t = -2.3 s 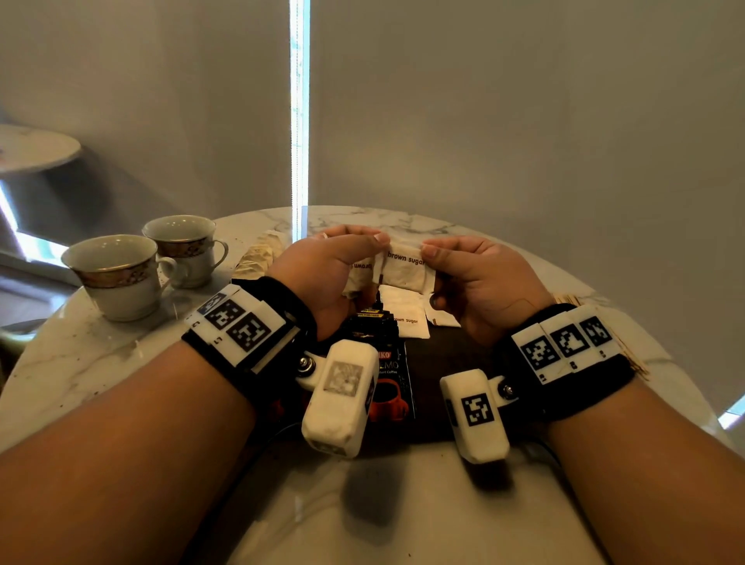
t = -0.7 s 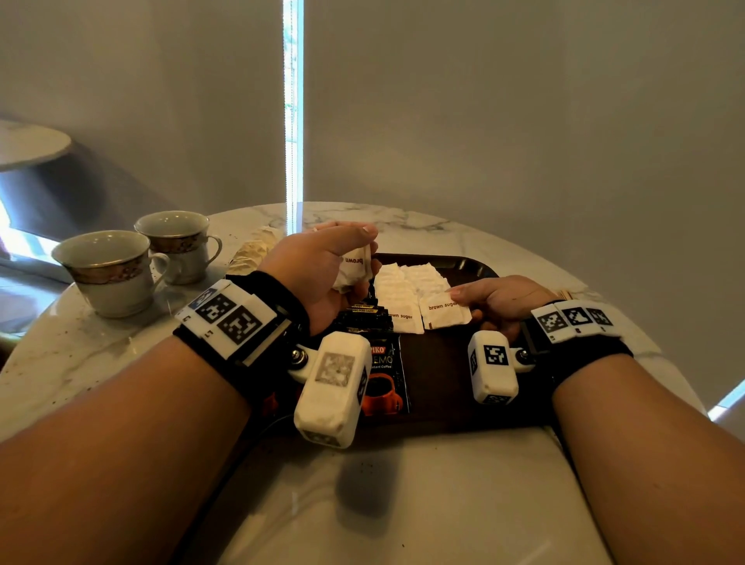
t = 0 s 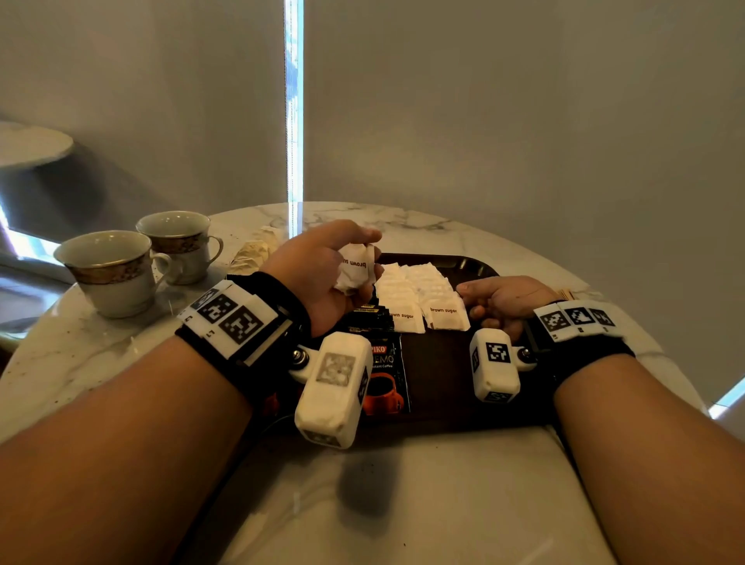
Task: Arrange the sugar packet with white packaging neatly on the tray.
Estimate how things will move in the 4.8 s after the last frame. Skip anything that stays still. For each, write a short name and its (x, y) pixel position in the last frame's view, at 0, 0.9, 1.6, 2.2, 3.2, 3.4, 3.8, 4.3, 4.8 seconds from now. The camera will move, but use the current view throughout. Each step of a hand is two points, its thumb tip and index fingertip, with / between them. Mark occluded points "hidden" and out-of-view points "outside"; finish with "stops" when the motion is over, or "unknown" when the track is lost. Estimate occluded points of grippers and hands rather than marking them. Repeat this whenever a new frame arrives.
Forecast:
white sugar packet: (356, 266) (381, 246) (414, 268) (392, 268) (400, 257) (435, 254) (421, 309) (410, 320) (408, 321)
left hand: (373, 236)/(380, 238) (383, 244)/(381, 239) (387, 235)/(384, 245) (381, 246)/(381, 240) (375, 225)/(380, 242) (368, 219)/(373, 235) (367, 219)/(372, 232) (368, 220)/(375, 233) (374, 231)/(377, 237)
right hand: (459, 290)/(455, 303) (394, 259)/(405, 264) (420, 241)/(417, 243) (402, 259)/(405, 254) (415, 246)/(413, 249) (446, 247)/(441, 248) (435, 294)/(424, 299) (430, 310)/(415, 303) (431, 306)/(416, 301)

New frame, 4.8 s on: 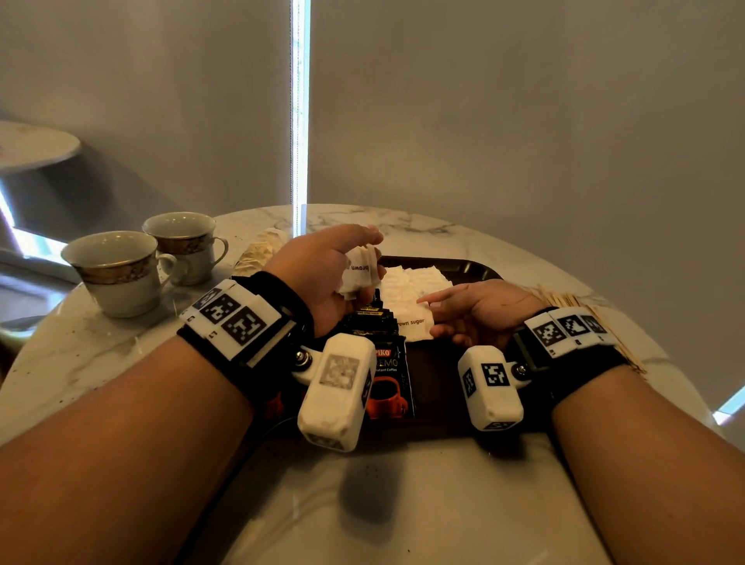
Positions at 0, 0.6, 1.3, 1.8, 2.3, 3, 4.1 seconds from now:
white sugar packet: (360, 270) (362, 272) (396, 261) (405, 260) (428, 277) (476, 260) (455, 320)
left hand: (380, 234)/(383, 240) (368, 253)/(388, 249) (403, 251)/(392, 251) (395, 245)/(390, 255) (411, 255)/(404, 258) (384, 243)/(382, 247) (383, 240)/(381, 244)
right hand: (435, 310)/(421, 305) (435, 297)/(424, 296) (424, 246)/(408, 257) (420, 265)/(424, 263) (417, 250)/(416, 247) (483, 251)/(473, 258) (455, 307)/(450, 314)

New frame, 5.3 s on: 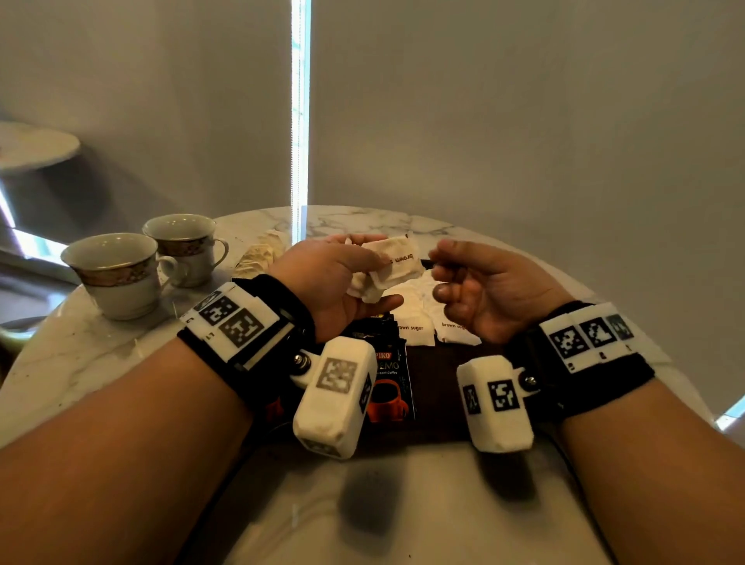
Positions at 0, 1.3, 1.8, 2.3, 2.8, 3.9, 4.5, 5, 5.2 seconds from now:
white sugar packet: (391, 261) (405, 279) (444, 268) (424, 324) (416, 330) (418, 339) stops
white sugar packet: hidden (361, 283) (347, 273) (351, 269) (363, 255) (397, 250) (424, 272) (403, 267) (403, 266)
left hand: (388, 266)/(391, 246) (397, 241)/(393, 250) (367, 226)/(374, 239) (367, 237)/(375, 238) (365, 244)/(377, 228) (386, 240)/(379, 235) (399, 249)/(391, 242) (396, 248)/(391, 243) (394, 235)/(391, 243)
right hand: (439, 246)/(433, 258) (411, 261)/(409, 267) (449, 255)/(450, 261) (437, 312)/(428, 316) (431, 322)/(419, 316) (417, 267)/(418, 264) (429, 251)/(429, 246) (417, 255)/(421, 255) (420, 253)/(430, 257)

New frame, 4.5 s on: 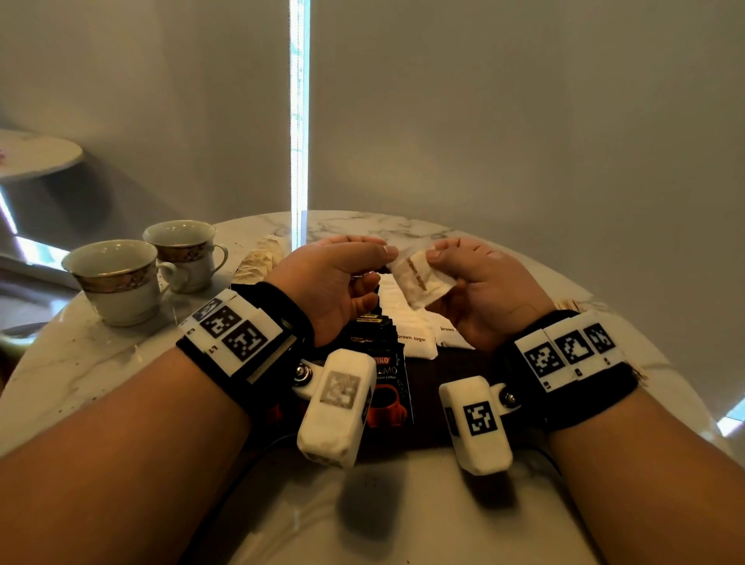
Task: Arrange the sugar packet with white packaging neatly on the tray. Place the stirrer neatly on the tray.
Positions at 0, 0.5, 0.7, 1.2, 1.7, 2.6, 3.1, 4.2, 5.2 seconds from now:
white sugar packet: (421, 277) (400, 272) (400, 270) (431, 265) (458, 331) (438, 335) stops
left hand: (395, 254)/(388, 247) (393, 254)/(388, 248) (390, 241)/(387, 248) (385, 247)/(377, 253) (376, 241)/(366, 246) (377, 241)/(367, 247) (374, 238)/(367, 244) (360, 228)/(352, 236) (359, 229)/(355, 235)
right hand: (425, 256)/(426, 251) (414, 260)/(417, 261) (417, 258)/(427, 262) (442, 254)/(444, 249) (470, 316)/(455, 315) (474, 297)/(472, 311) (455, 281)/(452, 316) (420, 240)/(433, 277) (502, 346)/(521, 342)

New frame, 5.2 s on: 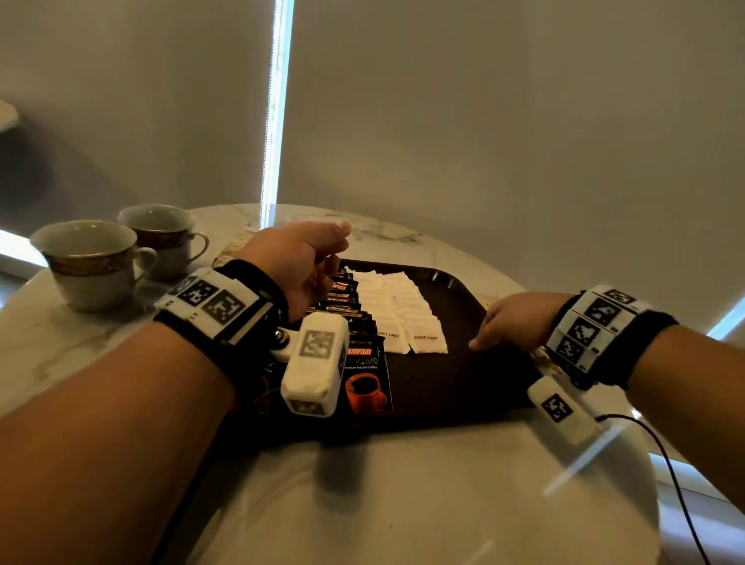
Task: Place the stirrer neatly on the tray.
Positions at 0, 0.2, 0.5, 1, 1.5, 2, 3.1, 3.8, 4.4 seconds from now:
bundle of wooden stirrers: hidden hidden hidden (522, 325) (502, 312) (509, 297) (540, 244) (567, 208) (557, 190)
single wooden stirrer: hidden hidden hidden hidden hidden hidden (502, 295) (502, 278) (477, 271)
right hand: (468, 342)/(484, 340) (483, 346)/(498, 343) (487, 337)/(489, 340) (507, 317)/(543, 314) (483, 325)/(517, 318) (498, 309)/(525, 309) (531, 237)/(534, 236) (557, 198)/(560, 201) (545, 177)/(541, 180)

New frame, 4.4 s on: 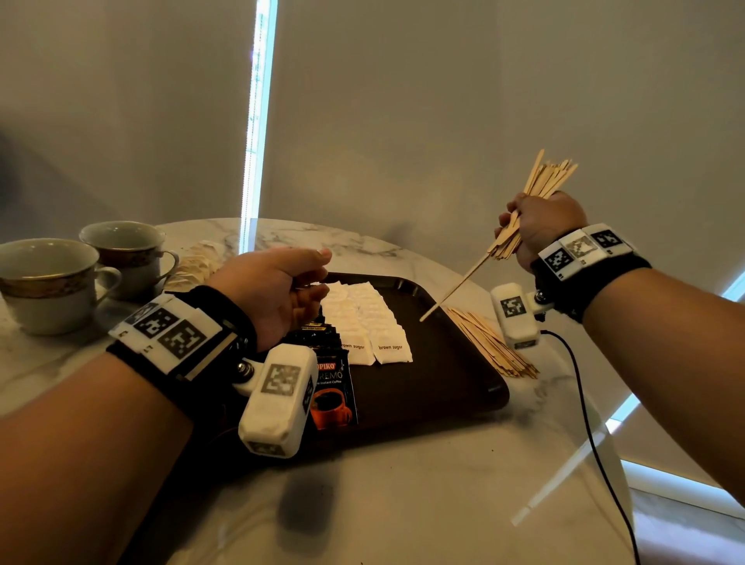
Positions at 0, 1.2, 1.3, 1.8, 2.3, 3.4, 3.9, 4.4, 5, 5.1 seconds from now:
bundle of wooden stirrers: (530, 210) (442, 216) (407, 242) (379, 288) (373, 288) (325, 275) (307, 256) (305, 248) (388, 275) (391, 274)
single wooden stirrer: (455, 288) (338, 252) (332, 260) (350, 270) (356, 271) hidden hidden hidden hidden hidden
left hand: (332, 255)/(325, 259) (339, 259)/(357, 278) (336, 247)/(357, 274) (356, 278)/(359, 278) (359, 275)/(359, 269) (348, 229)/(359, 255) (340, 210)/(333, 238) (350, 223)/(333, 233) (395, 320)/(386, 320) (400, 314)/(396, 291)
right hand: (518, 197)/(514, 200) (432, 193)/(427, 195) (393, 221)/(384, 226) (361, 267)/(357, 263) (359, 261)/(348, 261) (322, 320)/(318, 303) (348, 293)/(327, 303) (419, 231)/(323, 282) (355, 269)/(368, 276) (367, 257)/(377, 271)

